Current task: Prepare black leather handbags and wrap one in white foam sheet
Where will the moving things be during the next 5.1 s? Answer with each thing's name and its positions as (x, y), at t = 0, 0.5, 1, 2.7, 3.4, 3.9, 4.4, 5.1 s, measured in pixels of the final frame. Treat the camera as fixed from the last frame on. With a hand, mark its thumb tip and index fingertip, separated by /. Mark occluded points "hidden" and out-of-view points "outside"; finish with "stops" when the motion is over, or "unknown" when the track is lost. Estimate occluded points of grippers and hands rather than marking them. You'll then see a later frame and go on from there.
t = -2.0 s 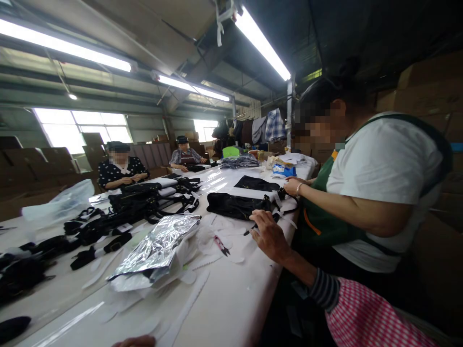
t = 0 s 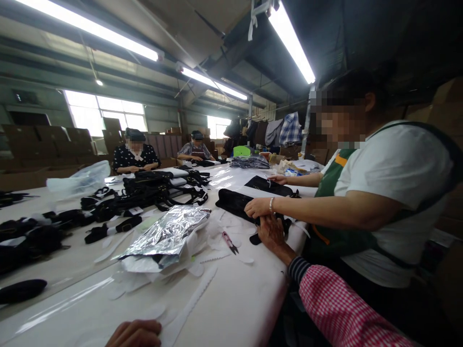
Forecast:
black leather handbag with hang tag: (242, 204) (242, 204) (242, 204) (100, 314) hidden outside outside outside
right hand: (263, 225)/(259, 215) (273, 220)/(273, 212) (255, 261)/(247, 246) (213, 229)/(226, 228) outside (175, 303)/(189, 309) outside/(196, 346) outside

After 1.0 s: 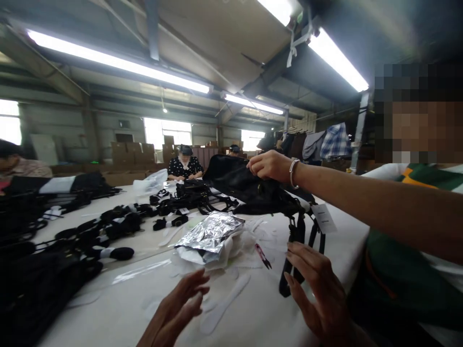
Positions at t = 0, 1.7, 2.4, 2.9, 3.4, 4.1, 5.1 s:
black leather handbag with hang tag: (246, 183) (146, 310) outside outside outside outside outside
white foam sheet: hidden (167, 294) outside (130, 345) outside (111, 325) outside
right hand: (291, 274)/(284, 255) (260, 231)/(268, 233) outside (217, 293)/(226, 303) outside/(238, 330) outside (218, 330)/outside

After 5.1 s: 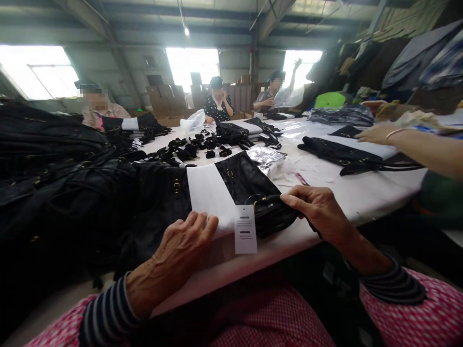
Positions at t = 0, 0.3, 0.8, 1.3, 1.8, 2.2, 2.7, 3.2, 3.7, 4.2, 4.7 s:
black leather handbag with hang tag: (208, 202) (209, 204) (208, 204) (202, 191) (203, 185) (207, 184) (208, 182) (212, 153) (227, 202) (239, 202) (224, 204)
white foam sheet: (211, 198) (212, 202) (212, 201) (201, 183) (212, 182) (218, 183) (222, 182) (225, 151) (242, 191) (251, 190) (232, 191)
left hand: (202, 232)/(211, 231) (187, 248)/(203, 226) (188, 253)/(200, 234) (191, 216)/(196, 214) (185, 182)/(192, 178) (186, 180)/(191, 174) (183, 175)/(188, 171) (180, 138)/(184, 132) (284, 249)/(267, 244) (264, 224)/(279, 214) (278, 220)/(283, 215)
right hand: (281, 196)/(285, 208) (272, 181)/(279, 191) (281, 188)/(284, 195) (218, 213)/(210, 202) (222, 190)/(224, 187) (235, 190)/(234, 188) (247, 185)/(243, 192) (253, 142)/(251, 146) (293, 196)/(287, 198) (279, 227)/(288, 209) (286, 216)/(284, 214)

